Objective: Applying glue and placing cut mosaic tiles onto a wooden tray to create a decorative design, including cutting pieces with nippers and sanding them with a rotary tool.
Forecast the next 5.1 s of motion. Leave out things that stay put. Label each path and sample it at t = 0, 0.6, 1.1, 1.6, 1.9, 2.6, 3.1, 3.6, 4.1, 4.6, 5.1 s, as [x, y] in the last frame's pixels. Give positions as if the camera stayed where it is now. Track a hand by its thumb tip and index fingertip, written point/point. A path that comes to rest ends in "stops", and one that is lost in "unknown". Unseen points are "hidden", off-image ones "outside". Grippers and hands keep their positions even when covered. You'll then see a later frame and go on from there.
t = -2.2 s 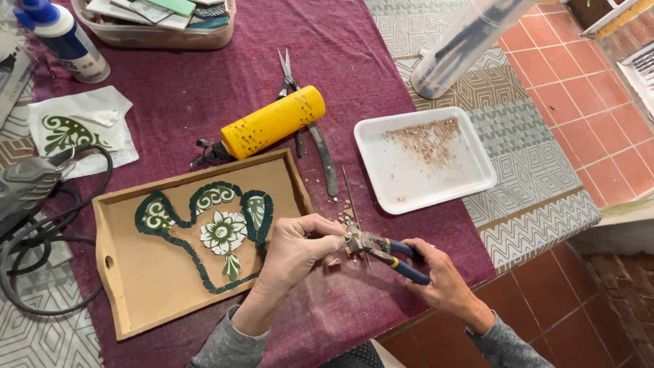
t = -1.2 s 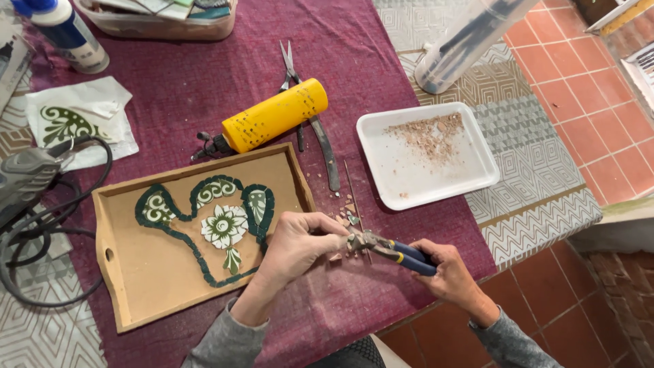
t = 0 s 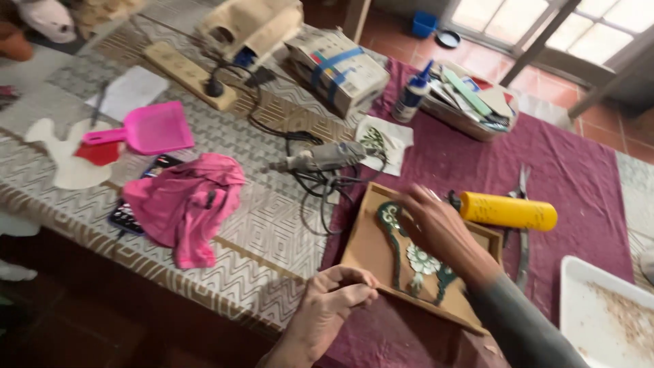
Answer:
gray corded Dremel rotary tool: [327, 156] [316, 161] [412, 162] [401, 213] [374, 181] [411, 210] [420, 238] [415, 240] [408, 246] stops
small green and white tile piece: [375, 289] [298, 238] [332, 191] hidden hidden hidden [343, 196] stops
left hand: [364, 292]/[365, 284] [296, 245]/[301, 239] [334, 196]/[334, 191] [390, 216]/[388, 207] [381, 186]/[378, 179] [352, 215]/[352, 210] [344, 204]/[343, 198] [345, 204]/[339, 197] [341, 207]/[315, 202] stops
right hand: [400, 218]/[393, 199] [340, 174]/[348, 146] [412, 186]/[403, 179] [409, 246]/[416, 205] [384, 244]/[377, 228] [426, 216]/[421, 210] [420, 260]/[439, 229] [412, 263]/[436, 230] [398, 271]/[427, 236] [401, 268]/[429, 236] [402, 266]/[427, 236]

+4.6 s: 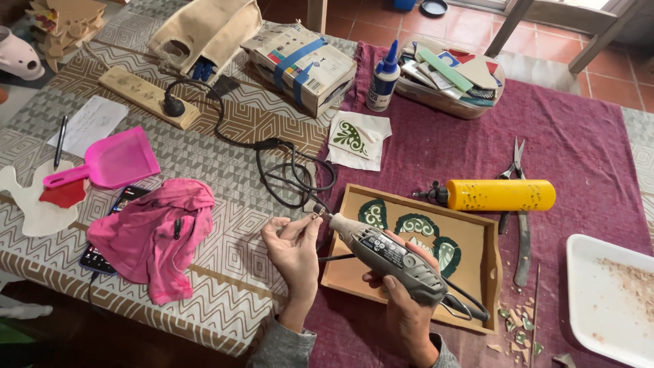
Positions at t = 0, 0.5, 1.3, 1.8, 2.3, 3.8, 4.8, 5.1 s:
gray corded Dremel rotary tool: [389, 258] [389, 256] [389, 259] [388, 257] [388, 258] [388, 257] [402, 254] [397, 254]
left hand: [317, 223]/[289, 223] [318, 223]/[291, 222] [318, 223]/[294, 223] [317, 223]/[294, 223] [318, 222]/[294, 223] [320, 223]/[296, 225] [317, 219]/[315, 210] [319, 221]/[301, 214]
right hand: [383, 284]/[411, 244] [384, 282]/[409, 245] [383, 285]/[408, 245] [383, 284]/[407, 245] [383, 284]/[407, 245] [383, 283]/[407, 246] [399, 277]/[422, 240] [395, 279]/[417, 242]

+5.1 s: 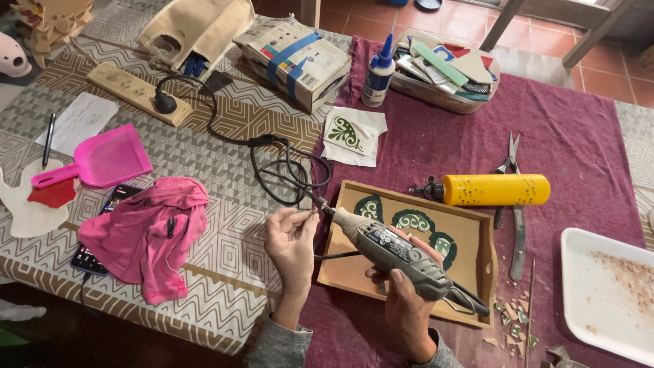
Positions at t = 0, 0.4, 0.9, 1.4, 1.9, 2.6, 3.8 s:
left hand: [315, 219]/[297, 211] [316, 220]/[291, 212] [316, 219]/[292, 213] [315, 216]/[311, 210] [314, 215]/[310, 206] [316, 218]/[284, 204] [316, 217]/[299, 203]

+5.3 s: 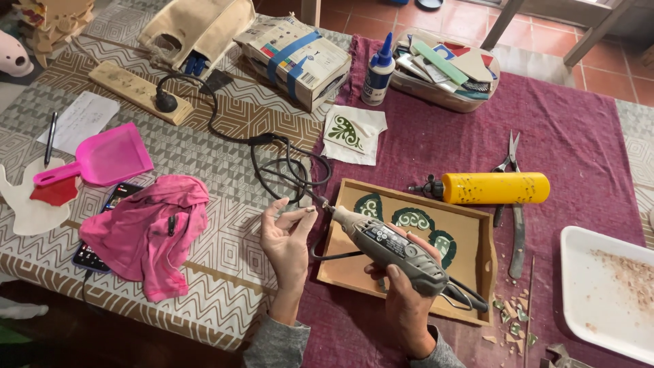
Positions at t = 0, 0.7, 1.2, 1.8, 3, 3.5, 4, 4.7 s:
left hand: [313, 217]/[287, 199] [314, 218]/[289, 202] [316, 217]/[289, 202] [315, 217]/[289, 205] [314, 216]/[290, 206] [303, 215]/[301, 209] [305, 217]/[299, 211] [316, 220]/[286, 218]
right hand: [388, 273]/[412, 236] [380, 281]/[403, 241] [383, 278]/[408, 240] [382, 278]/[407, 240] [381, 275]/[407, 238] [401, 267]/[420, 234] [398, 271]/[421, 239] [391, 277]/[417, 240]

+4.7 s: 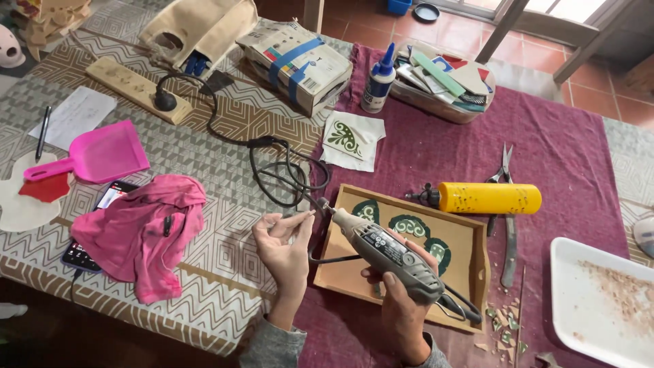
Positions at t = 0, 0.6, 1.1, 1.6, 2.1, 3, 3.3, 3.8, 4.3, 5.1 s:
gray corded Dremel rotary tool: [389, 254] [396, 251] [377, 234] [321, 154] [311, 152] [302, 141] stops
small green and white tile piece: [312, 213] [300, 210] [265, 213] [261, 219] [285, 221] [374, 220] [391, 220] [382, 213] [369, 217] [367, 210]
left hand: [310, 222]/[280, 219] [295, 219]/[269, 217] [267, 219]/[251, 210] [268, 222]/[260, 220] [283, 230]/[279, 222] [366, 220]/[367, 218] [390, 221]/[390, 220] [364, 218]/[369, 194] [356, 234]/[354, 198] [358, 236]/[354, 195]
right hand: [384, 280]/[410, 243] [397, 275]/[417, 240] [395, 255]/[417, 235] [346, 147]/[347, 145] [337, 143]/[336, 145] [385, 220]/[378, 210] [395, 229]/[393, 218] [394, 223]/[387, 215] [383, 228]/[371, 218] [378, 221]/[376, 215]

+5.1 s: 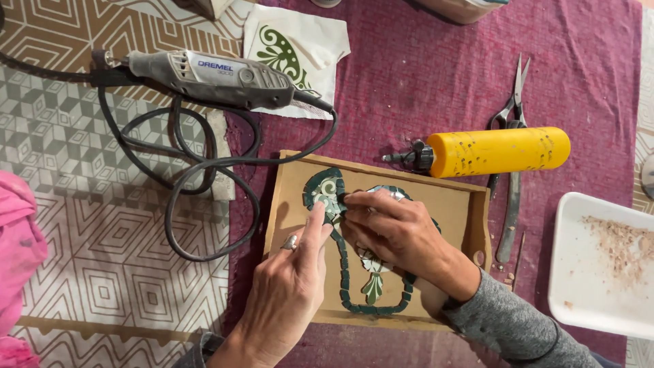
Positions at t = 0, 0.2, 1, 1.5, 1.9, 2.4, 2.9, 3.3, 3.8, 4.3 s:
left hand: [323, 252]/[316, 202] [320, 252]/[318, 200] [316, 250]/[313, 206] [316, 250]/[312, 204] [339, 246]/[335, 213] [346, 235]/[342, 225] [325, 231]/[330, 197] [324, 229]/[329, 190] [320, 235]/[321, 194] [321, 237]/[322, 199]
right hand: [352, 230]/[349, 220] [351, 231]/[345, 219] [347, 234]/[344, 219] [350, 232]/[341, 219] [355, 241]/[356, 227] [363, 241]/[354, 233] [352, 237]/[341, 223] [351, 233]/[336, 220] [347, 228]/[339, 217] [347, 230]/[343, 220]

